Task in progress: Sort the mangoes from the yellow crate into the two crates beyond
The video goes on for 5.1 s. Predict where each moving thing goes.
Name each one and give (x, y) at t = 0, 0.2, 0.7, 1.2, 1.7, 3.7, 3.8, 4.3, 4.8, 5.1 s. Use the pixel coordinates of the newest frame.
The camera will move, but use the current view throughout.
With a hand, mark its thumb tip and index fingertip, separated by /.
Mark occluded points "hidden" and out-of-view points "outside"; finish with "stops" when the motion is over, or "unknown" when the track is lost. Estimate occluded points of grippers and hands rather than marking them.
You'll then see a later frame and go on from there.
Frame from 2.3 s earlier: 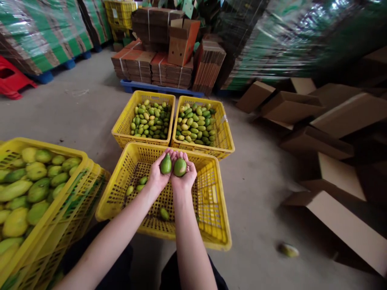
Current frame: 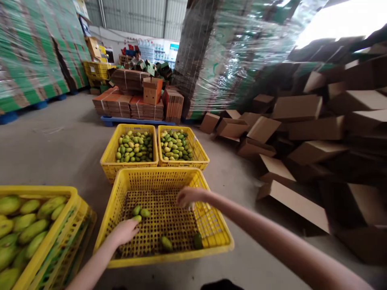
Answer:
dark green mango: (198, 241) (198, 241) (198, 241) hidden hidden (186, 218) (176, 203) (161, 185) stops
small green mango: (145, 213) (145, 213) (145, 213) (145, 213) (142, 210) (187, 189) (186, 188) (169, 188) stops
left hand: (140, 227)/(140, 230) (142, 235)/(141, 239) (137, 234)/(135, 239) (133, 235)/(134, 233) (136, 233)/(135, 230) (180, 223)/(179, 216) (176, 211)/(173, 206) (160, 191)/(161, 186) (164, 197)/(164, 185) (163, 191)/(160, 182)
right hand: (179, 207)/(179, 202) (211, 126)/(212, 119) (176, 197)/(175, 199) (143, 215)/(145, 216) (145, 214)/(142, 207) (184, 183)/(184, 186) (185, 181)/(182, 187) (165, 188)/(166, 192) (167, 195)/(171, 187) (165, 194)/(171, 190)

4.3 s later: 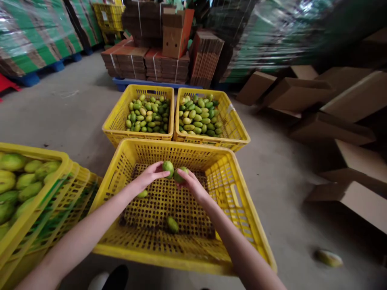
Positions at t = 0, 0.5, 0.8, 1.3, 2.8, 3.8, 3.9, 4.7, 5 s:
dark green mango: (168, 169) (168, 173) (167, 169) (170, 174) (167, 176) (166, 171) (166, 171) (162, 183) (159, 183)
small green mango: (180, 175) (183, 176) (183, 175) (184, 175) (180, 175) (177, 173) (176, 175) (179, 186) (180, 186)
left hand: (169, 174)/(171, 167) (173, 183)/(175, 167) (171, 176)/(169, 162) (173, 182)/(171, 168) (171, 179)/(174, 165) (166, 167)/(166, 164) (170, 173)/(169, 169) (163, 171)/(168, 175) (165, 172)/(166, 176)
right hand: (175, 171)/(177, 176) (178, 181)/(185, 171) (174, 179)/(183, 175) (176, 179)/(182, 170) (182, 176)/(182, 170) (180, 175)/(180, 171) (178, 177)/(176, 173) (179, 173)/(175, 180) (180, 176)/(176, 178)

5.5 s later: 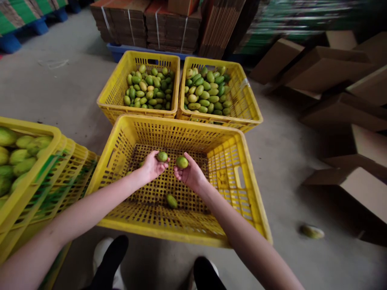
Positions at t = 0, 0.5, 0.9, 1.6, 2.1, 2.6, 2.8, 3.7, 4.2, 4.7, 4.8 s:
dark green mango: (161, 156) (174, 150) (166, 149) (166, 147) (164, 149) (164, 149) (165, 150) stops
small green mango: (182, 162) (190, 151) (190, 155) (187, 152) (182, 153) stops
left hand: (159, 152)/(166, 154) (178, 156)/(176, 145) (167, 146)/(169, 144) (160, 135)/(166, 128) (160, 136)/(162, 136) (161, 138)/(163, 138) (162, 138)/(165, 137) (166, 139)/(168, 138) stops
right hand: (183, 154)/(177, 162) (181, 156)/(193, 144) (186, 160)/(190, 152) (202, 135)/(192, 136) (189, 141)/(187, 144) (190, 141)/(186, 140) (192, 137)/(185, 137) (182, 142)/(185, 133) (183, 144)/(186, 136) (182, 142)/(185, 139) (184, 142)/(186, 141)

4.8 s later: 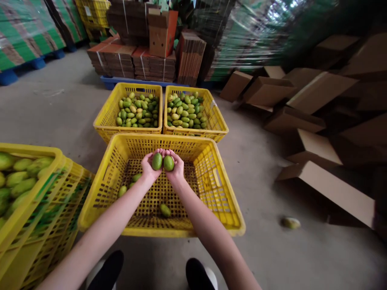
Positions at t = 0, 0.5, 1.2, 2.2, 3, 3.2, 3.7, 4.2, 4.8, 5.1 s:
small green mango: (169, 163) (177, 161) (167, 168) hidden hidden hidden hidden hidden hidden hidden
oval green mango: (137, 177) (137, 177) (137, 177) (137, 177) (146, 175) (148, 174) (144, 153) (148, 151) (152, 153) (151, 153)
long yellow-green mango: (165, 210) (165, 210) (165, 210) (165, 210) (165, 210) (165, 210) (159, 200) (167, 157) (169, 157) (172, 155)
left hand: (154, 153)/(156, 150) (172, 194)/(167, 197) (149, 156)/(144, 155) (138, 184)/(138, 182) (137, 185)/(142, 181) (150, 178)/(152, 176) (148, 148)/(156, 159) (152, 158)/(154, 147) (157, 162)/(151, 150) (153, 156)/(152, 152)
right hand: (170, 152)/(171, 151) (182, 154)/(182, 152) (165, 164)/(163, 161) (192, 167)/(192, 167) (186, 190)/(184, 192) (181, 204)/(181, 201) (153, 203)/(160, 199) (166, 160)/(168, 152) (165, 161)/(171, 154) (174, 155)/(173, 154)

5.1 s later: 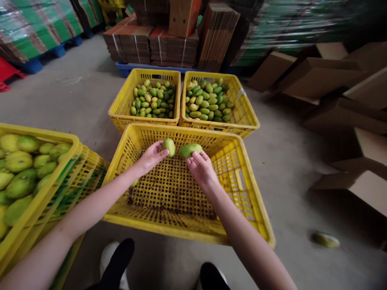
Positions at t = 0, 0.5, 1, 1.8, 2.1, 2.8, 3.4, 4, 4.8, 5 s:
oval green mango: (169, 147) (173, 153) (171, 155) (172, 152) (173, 154) (171, 160) (173, 155) (169, 150) (167, 151) (160, 157)
long yellow-green mango: (190, 151) (188, 153) (183, 156) (185, 154) (185, 154) (185, 163) (189, 154) (182, 154) (181, 152) (188, 159)
left hand: (169, 151)/(167, 145) (176, 164)/(173, 148) (172, 153)/(175, 151) (175, 161)/(172, 148) (175, 162)/(175, 151) (174, 150)/(174, 161) (172, 154)/(170, 151) (174, 159)/(171, 143) (161, 149)/(169, 142) (162, 147)/(168, 145)
right hand: (193, 151)/(192, 150) (179, 162)/(189, 148) (180, 164)/(182, 153) (180, 161)/(188, 151) (183, 156)/(184, 150) (184, 152)/(181, 156) (195, 147)/(191, 152) (178, 163)/(188, 149) (187, 157)/(186, 149) (188, 154)/(183, 152)

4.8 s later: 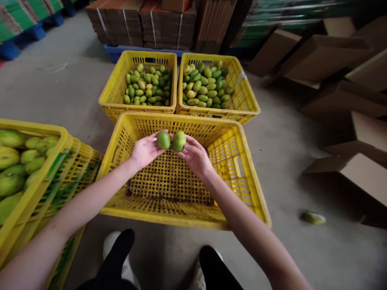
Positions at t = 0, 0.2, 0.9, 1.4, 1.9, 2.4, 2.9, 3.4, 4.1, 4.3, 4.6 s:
oval green mango: (163, 140) (157, 147) (159, 114) (170, 148) (166, 144) (164, 142) (174, 141) (165, 138) (166, 135) (168, 137) (162, 138)
long yellow-green mango: (179, 141) (186, 148) (215, 108) (197, 145) (195, 148) (198, 147) (201, 142) (197, 136) (193, 142) (191, 142) (189, 133)
left hand: (158, 139)/(165, 131) (159, 137)/(165, 134) (156, 107)/(163, 101) (166, 130)/(176, 141) (160, 130)/(174, 134) (163, 132)/(172, 133) (176, 124)/(182, 130) (164, 118)/(172, 120) (168, 112)/(175, 129) (166, 112)/(175, 131) (159, 125)/(163, 122)
right hand: (185, 146)/(184, 138) (186, 143)/(181, 140) (230, 81)/(214, 99) (200, 122)/(193, 137) (200, 122)/(191, 135) (196, 130)/(194, 133) (199, 124)/(196, 130) (201, 117)/(190, 126) (191, 119)/(184, 134) (191, 121)/(184, 134) (195, 119)/(186, 116)

